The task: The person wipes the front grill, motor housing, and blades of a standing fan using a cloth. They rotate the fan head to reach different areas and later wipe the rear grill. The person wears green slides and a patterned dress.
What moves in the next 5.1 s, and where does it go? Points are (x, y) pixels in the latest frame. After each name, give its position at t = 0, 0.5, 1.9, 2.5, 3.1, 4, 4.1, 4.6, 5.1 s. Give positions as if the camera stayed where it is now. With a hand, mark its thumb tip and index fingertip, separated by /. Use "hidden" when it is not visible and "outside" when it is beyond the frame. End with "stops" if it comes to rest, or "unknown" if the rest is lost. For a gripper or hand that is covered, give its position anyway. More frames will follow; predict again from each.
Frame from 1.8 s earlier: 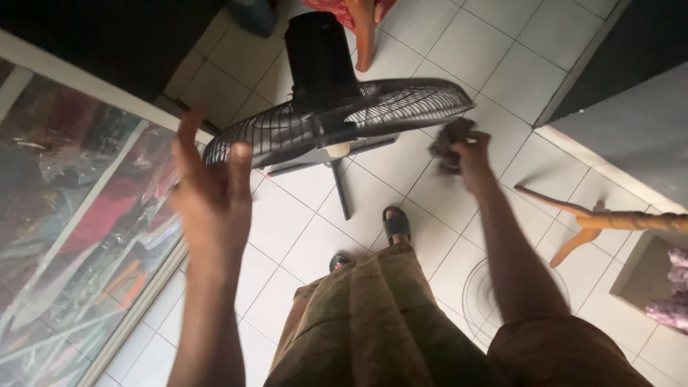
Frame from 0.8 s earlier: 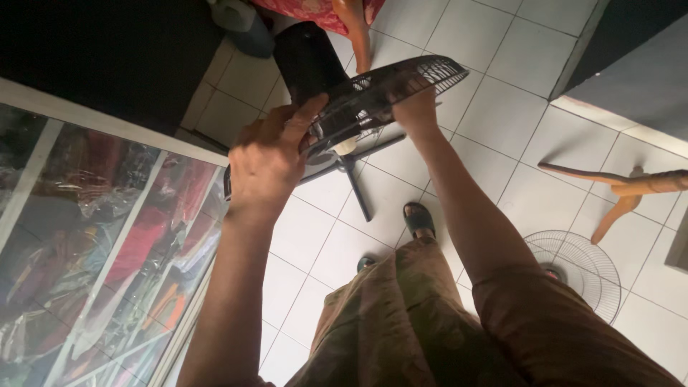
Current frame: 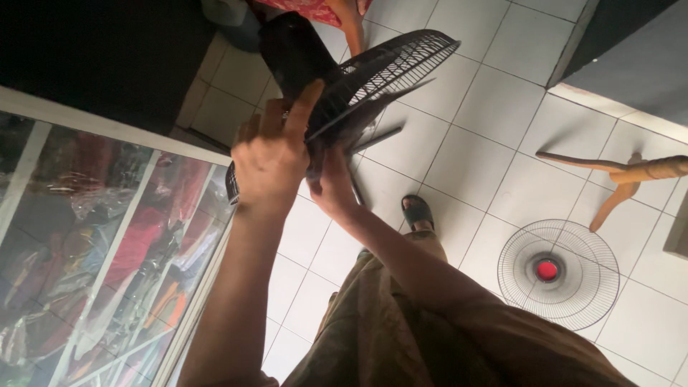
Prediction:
black standing fan: (323, 105) (325, 103) (331, 95) (317, 78) (334, 65) (366, 71) (370, 69) (367, 74) (334, 74)
dark patterned cloth: (320, 161) (336, 138) (364, 118) (395, 119) (413, 154) (415, 97) (415, 101) hidden hidden
left hand: (293, 121)/(314, 81) (309, 120)/(319, 82) (295, 120)/(329, 82) (281, 149)/(322, 106) (275, 131)/(313, 98) (307, 116)/(312, 97) (315, 120)/(316, 101) (328, 128)/(328, 102) (338, 135)/(326, 76)
right hand: (312, 168)/(315, 146) (343, 136)/(342, 121) (365, 107)/(362, 103) (359, 120)/(337, 118) (422, 133)/(416, 143) (384, 109)/(402, 89) (378, 107)/(384, 98) (334, 158)/(326, 150) (315, 162)/(310, 156)

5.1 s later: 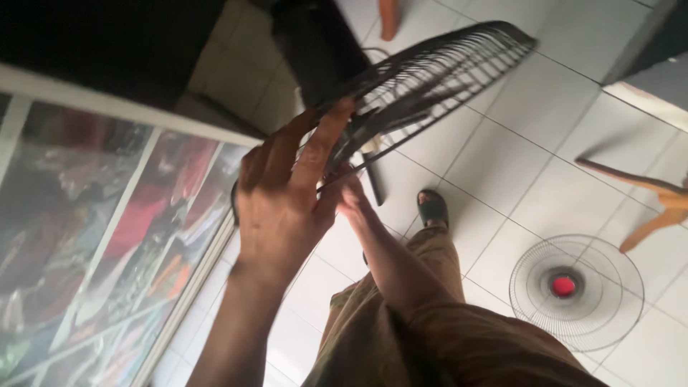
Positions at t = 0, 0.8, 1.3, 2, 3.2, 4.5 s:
black standing fan: (349, 105) (375, 83) (375, 83) (342, 59) (280, 109) (275, 111)
dark patterned cloth: hidden (336, 162) (300, 145) (265, 103) (233, 82) (249, 161)
left hand: (351, 168)/(340, 102) (322, 154)/(336, 151) (304, 140)/(308, 128) (274, 113)/(278, 98) (224, 81)/(225, 72) (253, 145)/(277, 145)
right hand: (330, 164)/(325, 157) (345, 158)/(338, 145) (355, 167)/(317, 123) (362, 59)/outside (209, 134)/(158, 127) (220, 136)/(182, 127)

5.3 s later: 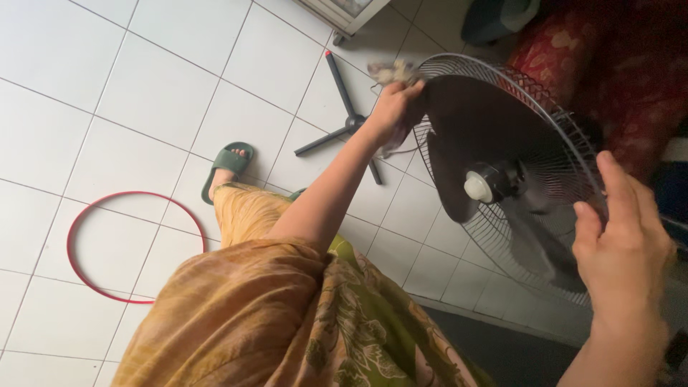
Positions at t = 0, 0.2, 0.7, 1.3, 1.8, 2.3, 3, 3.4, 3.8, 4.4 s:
black standing fan: (507, 175) (507, 177) (506, 170) (509, 167) (522, 180) (531, 251) (519, 255) (514, 260) (510, 265) (505, 260)
dark patterned cloth: (396, 81) (417, 71) (485, 108) (433, 90) (485, 84) (444, 156) (484, 150) (571, 267) (498, 195) (487, 166)
left hand: (420, 76)/(426, 89) (454, 77)/(453, 97) (471, 94)/(473, 98) (403, 77)/(407, 77) (520, 104)/(518, 104) (445, 150)/(451, 148) (502, 147)/(498, 143) (546, 268)/(558, 265) (479, 200)/(479, 190) (479, 182)/(482, 176)
right hand: (581, 207)/(609, 157) (566, 202)/(618, 160) (561, 208)/(554, 163) (560, 204)/(552, 174) (562, 222)/(558, 207) (538, 287)/(536, 281) (537, 313)/(531, 291) (521, 307)/(528, 310) (521, 312)/(530, 315) (537, 318)/(539, 309)

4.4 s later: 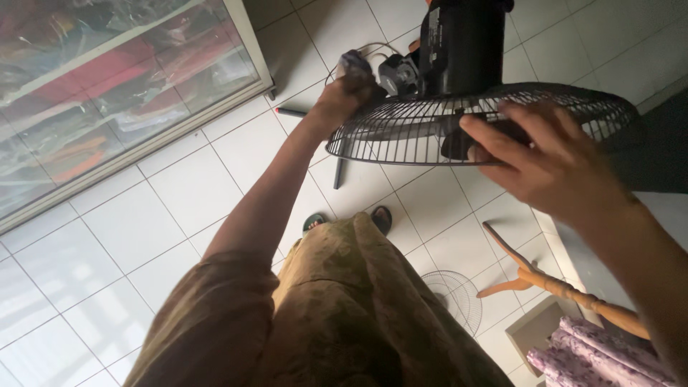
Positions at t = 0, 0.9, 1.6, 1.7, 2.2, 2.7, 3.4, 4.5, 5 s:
black standing fan: (464, 115) (463, 102) (448, 88) (448, 88) (434, 85) (422, 87) (443, 86) (423, 115) (399, 117)
dark patterned cloth: (360, 75) (324, 155) (437, 226) (435, 219) (498, 99) (487, 153) (543, 99) (377, 82) (399, 78)
left hand: (368, 93)/(371, 82) (333, 151)/(322, 153) (435, 204)/(440, 202) (432, 196)/(430, 192) (428, 125)/(407, 93) (413, 114)/(395, 105) (446, 170)/(439, 145) (356, 101)/(393, 119) (322, 104)/(383, 129)
right hand: (490, 157)/(477, 151) (458, 141)/(460, 137) (447, 219)/(456, 197) (440, 210)/(451, 195) (474, 131)/(483, 103) (505, 153)/(520, 144) (519, 98)/(506, 75) (428, 92)/(398, 83) (416, 65)/(400, 60)

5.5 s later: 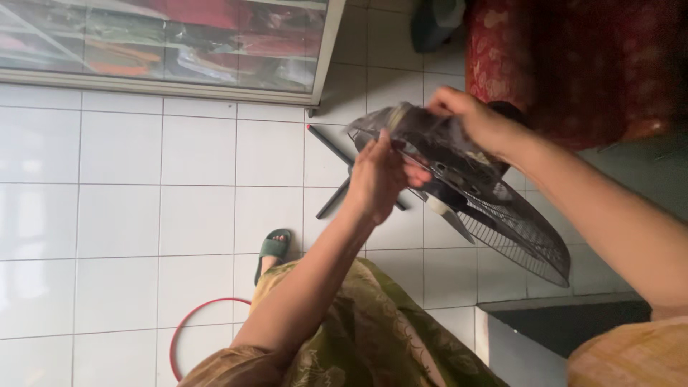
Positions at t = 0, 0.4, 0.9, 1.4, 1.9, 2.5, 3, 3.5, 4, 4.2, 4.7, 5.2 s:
black standing fan: (457, 177) (455, 175) (451, 177) (460, 180) (483, 190) (522, 213) (519, 216) (557, 195) (578, 198) (581, 197) (583, 192) (568, 196)
dark patterned cloth: (419, 127) (438, 111) (424, 130) (423, 135) (556, 212) (517, 251) (476, 199) (427, 256) (454, 195) (446, 177) (384, 214) (411, 221)
left hand: (389, 133)/(413, 146) (405, 138)/(414, 159) (405, 147)/(420, 161) (405, 153)/(428, 172) (486, 219)/(490, 242) (504, 214)/(508, 226) (494, 223)/(496, 231) (544, 188)/(556, 199) (572, 180)/(588, 195) (567, 185)/(582, 201) (574, 190)/(581, 199) (559, 196)/(577, 206)
right hand: (438, 125)/(434, 126) (437, 89)/(424, 86) (441, 147)/(438, 146) (445, 140)/(439, 144) (562, 223)/(556, 189) (510, 231)/(504, 223) (479, 206)/(467, 191) (447, 237)/(442, 235) (460, 194)/(462, 190) (441, 174)/(445, 173) (400, 186)/(405, 178) (434, 168)/(448, 165)

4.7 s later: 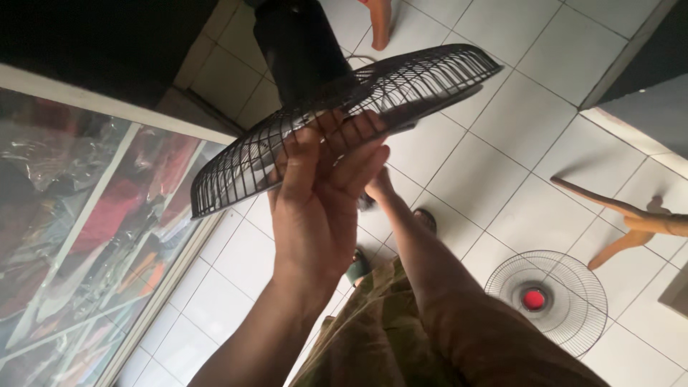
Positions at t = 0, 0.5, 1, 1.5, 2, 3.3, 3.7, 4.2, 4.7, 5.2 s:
black standing fan: (328, 110) (323, 128) (314, 140) (361, 120) (345, 121) (301, 134) stops
dark patterned cloth: (368, 199) (385, 190) (406, 178) (447, 147) (340, 185) hidden hidden (449, 270) (521, 326) (508, 262)
round wire fan grill with red hub: (535, 300) (535, 300) (535, 300) (535, 300) (535, 300) (535, 300) (535, 300) (417, 221) (430, 230) (383, 237)
left hand: (297, 134)/(337, 117) (311, 142)/(347, 123) (318, 235)/(383, 204) (300, 180)/(302, 178) (306, 185)/(308, 182) (330, 270)/(324, 263) (335, 269)/(328, 265) (336, 252)/(341, 263) (309, 228)/(338, 217) (341, 240)/(362, 227)
right hand: (356, 166)/(354, 155) (338, 141)/(346, 126) (388, 188)/(396, 173) (391, 149)/(417, 136) (337, 191)/(338, 188) (448, 254)/(456, 246) (452, 260)/(462, 253) (467, 259)/(464, 241) (542, 315)/(518, 285) (504, 238)/(500, 229)

